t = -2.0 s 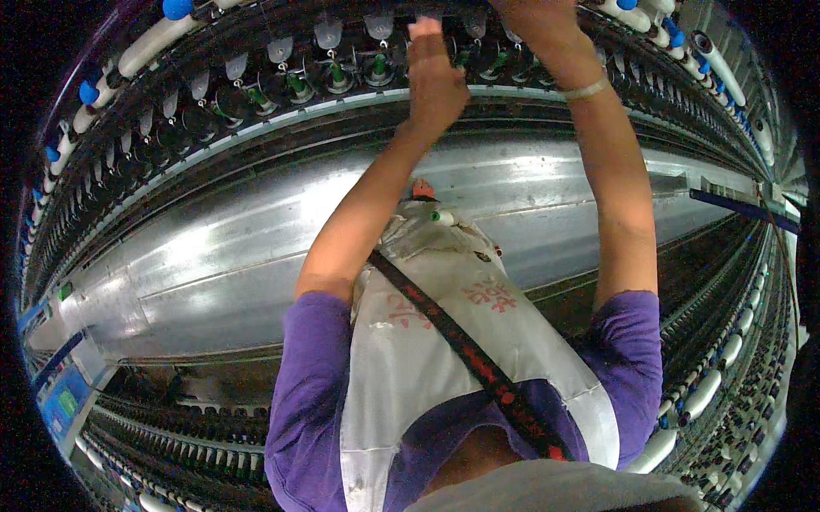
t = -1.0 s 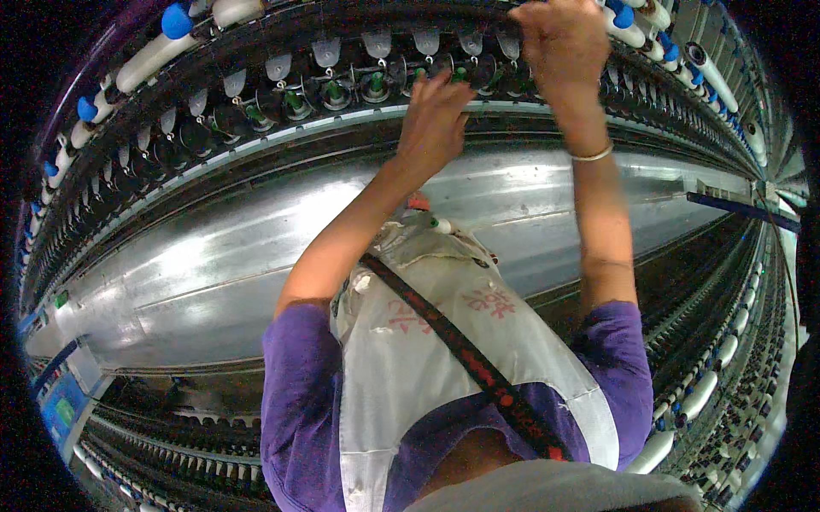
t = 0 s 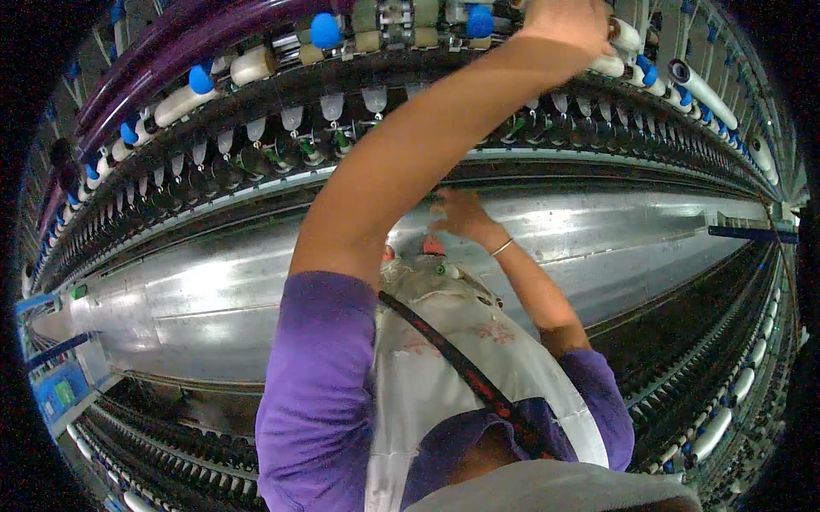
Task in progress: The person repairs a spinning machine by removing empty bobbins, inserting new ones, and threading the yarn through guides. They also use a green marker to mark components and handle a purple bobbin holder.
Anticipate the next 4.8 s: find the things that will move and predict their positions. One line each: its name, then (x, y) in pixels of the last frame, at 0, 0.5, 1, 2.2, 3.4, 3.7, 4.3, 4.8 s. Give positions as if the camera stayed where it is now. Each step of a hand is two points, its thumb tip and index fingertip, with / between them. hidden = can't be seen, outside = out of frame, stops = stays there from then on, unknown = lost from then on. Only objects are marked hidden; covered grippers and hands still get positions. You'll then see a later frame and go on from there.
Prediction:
thin wooden stick: hidden (746, 337) (746, 337) (755, 234) (647, 18) outside (724, 215) (729, 305)
left hand: (600, 36)/(589, 6) (411, 64)/(416, 52) (412, 47)/(431, 9) (543, 217)/(543, 211) (456, 248)/(451, 249) (452, 263)/(452, 264) (452, 251)/(457, 248) (447, 241)/(448, 223)
right hand: (432, 224)/(437, 202) (465, 257)/(471, 249) (432, 257)/(435, 248) (747, 204)/(750, 203) (604, 40)/(608, 36) (597, 9)/(589, 4) (655, 58)/(646, 56) (787, 234)/(783, 249)

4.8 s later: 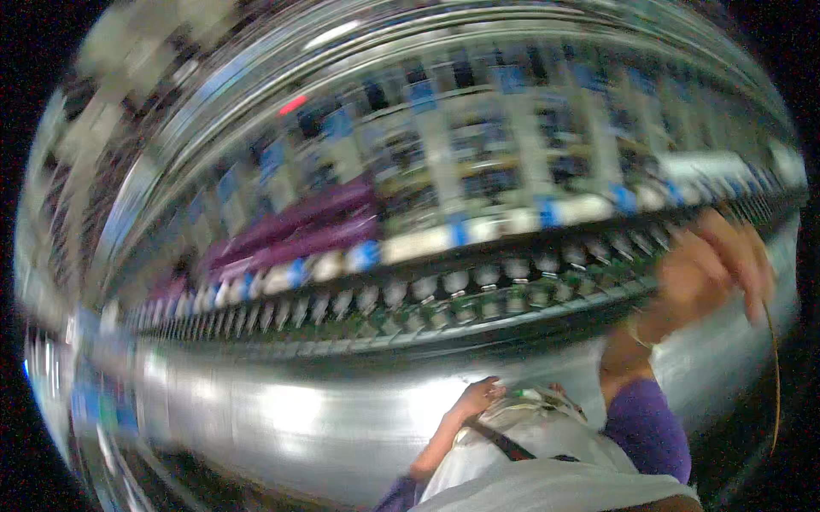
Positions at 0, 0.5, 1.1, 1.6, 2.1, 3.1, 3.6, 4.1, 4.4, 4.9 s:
purple bobbin with thin white roving layer: (702, 166) (702, 166) (702, 166) (702, 166) (699, 158) (662, 306) (681, 324) (703, 297) (679, 337) (667, 348)
left hand: (496, 393)/(498, 377) (513, 390)/(522, 377) (621, 351)/(625, 340) (704, 193)/(710, 170) (693, 171)/(689, 143) (664, 347)/(651, 314) (690, 303)/(663, 271) (695, 183)/(686, 169) (661, 242)/(674, 249) (654, 278)/(656, 273)

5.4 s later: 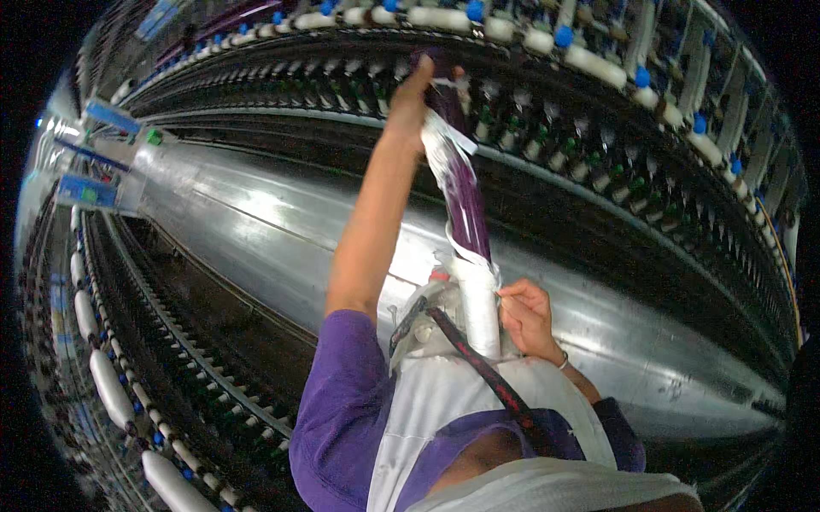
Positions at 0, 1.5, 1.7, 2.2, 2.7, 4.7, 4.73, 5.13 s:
purple bobbin with thin white roving layer: (464, 211) (541, 241) (506, 240) (458, 249) (491, 151) (566, 13) stops
wad of white fibre: hidden (448, 321) (388, 240) (289, 166) (313, 212) hidden hidden hidden
left hand: (429, 68)/(451, 78) (460, 337)/(472, 284) (410, 254)/(406, 220) (319, 165)/(284, 164) (333, 214)/(324, 212) (374, 239)/(381, 236) (377, 237)/(385, 233) (363, 187)/(379, 180)
right hand: (505, 300)/(501, 296) (527, 296)/(503, 270) (517, 259)/(509, 225) (475, 283)/(468, 271) (523, 158)/(523, 139) (453, 312)/(458, 309) (457, 310)/(461, 307) (466, 263)/(470, 261)

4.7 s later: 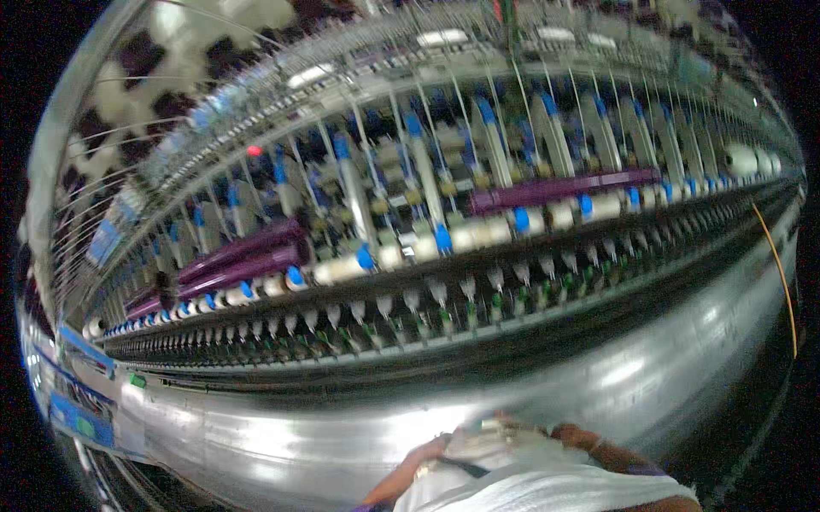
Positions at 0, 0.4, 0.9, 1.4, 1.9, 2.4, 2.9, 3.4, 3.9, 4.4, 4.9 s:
purple bobbin partly wound with white roving: hidden outside outside outside outside (549, 178) (540, 164) (548, 169) stops
left hand: (466, 440)/(467, 433) (444, 411)/(449, 398) (454, 166)/(446, 120) (376, 105)/(367, 99) (414, 69)/(372, 22) (491, 268)/(494, 228) (496, 360)/(505, 357) (495, 403)/(502, 402) (627, 467)/(636, 462) (699, 495)/outside (565, 352)/(576, 305)
right hand: (557, 446)/(556, 442) (556, 413)/(556, 409) outside (403, 56)/(397, 32) outside (549, 258)/(558, 206) (535, 186)/(546, 151) (585, 289)/(597, 270) unknown

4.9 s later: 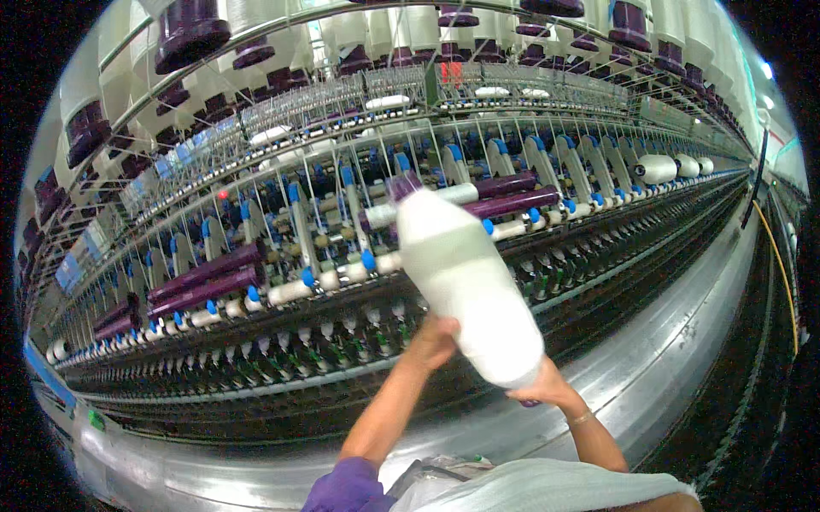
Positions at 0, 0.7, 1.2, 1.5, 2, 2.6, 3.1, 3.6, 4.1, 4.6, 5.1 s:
full white roving bobbin: (469, 284) outside outside (350, 23) (298, 24) (315, 21) hidden hidden hidden hidden hidden
left hand: (455, 323)/(469, 295) (351, 220)/(352, 213) (341, 60)/(343, 43) outside (297, 10)/(297, 4) (361, 134)/(360, 129) (352, 152)/(353, 149) (379, 167)/(379, 150) (365, 182)/(369, 178) (361, 185)/(364, 183) (326, 146)/(326, 142)
right hand: (509, 394)/(515, 349) (326, 51)/(334, 44) (323, 17)/(334, 7) (337, 16)/(343, 11) (356, 17)/(310, 33) outside/(330, 8) (392, 103)/(375, 94) (389, 162)/(390, 153) (374, 187)/(371, 182) (371, 185)/(376, 180) (344, 161)/(345, 146)

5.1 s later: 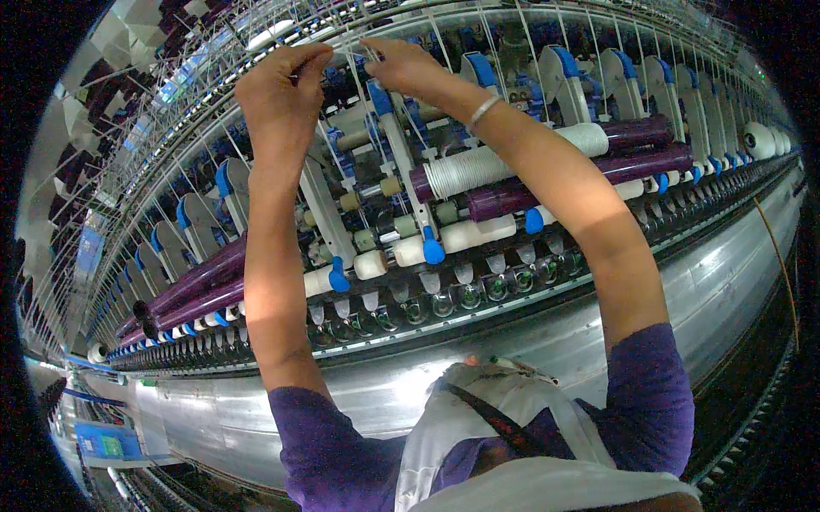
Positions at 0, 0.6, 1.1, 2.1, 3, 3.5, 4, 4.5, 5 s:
purple bobbin partly wound with white roving: (545, 151) (545, 151) (545, 151) (545, 151) (545, 151) (585, 143) (435, 364) (410, 442) (376, 452)
left hand: (321, 57)/(321, 49) (383, 101)/(394, 97) (412, 120)/(412, 123) (415, 130)/(413, 134) (410, 134)/(416, 127) (582, 165)/(560, 125) (445, 323)/(399, 289) (362, 394)/(381, 385) (412, 468)/(406, 456)
right hand: (365, 66)/(363, 41) (465, 114)/(476, 121) (530, 134)/(537, 139) (464, 322)/(466, 310) (505, 379)/(500, 368) (567, 413)/(563, 406) (583, 405)/(578, 399) (408, 404)/(399, 400) (450, 484)/(444, 483)

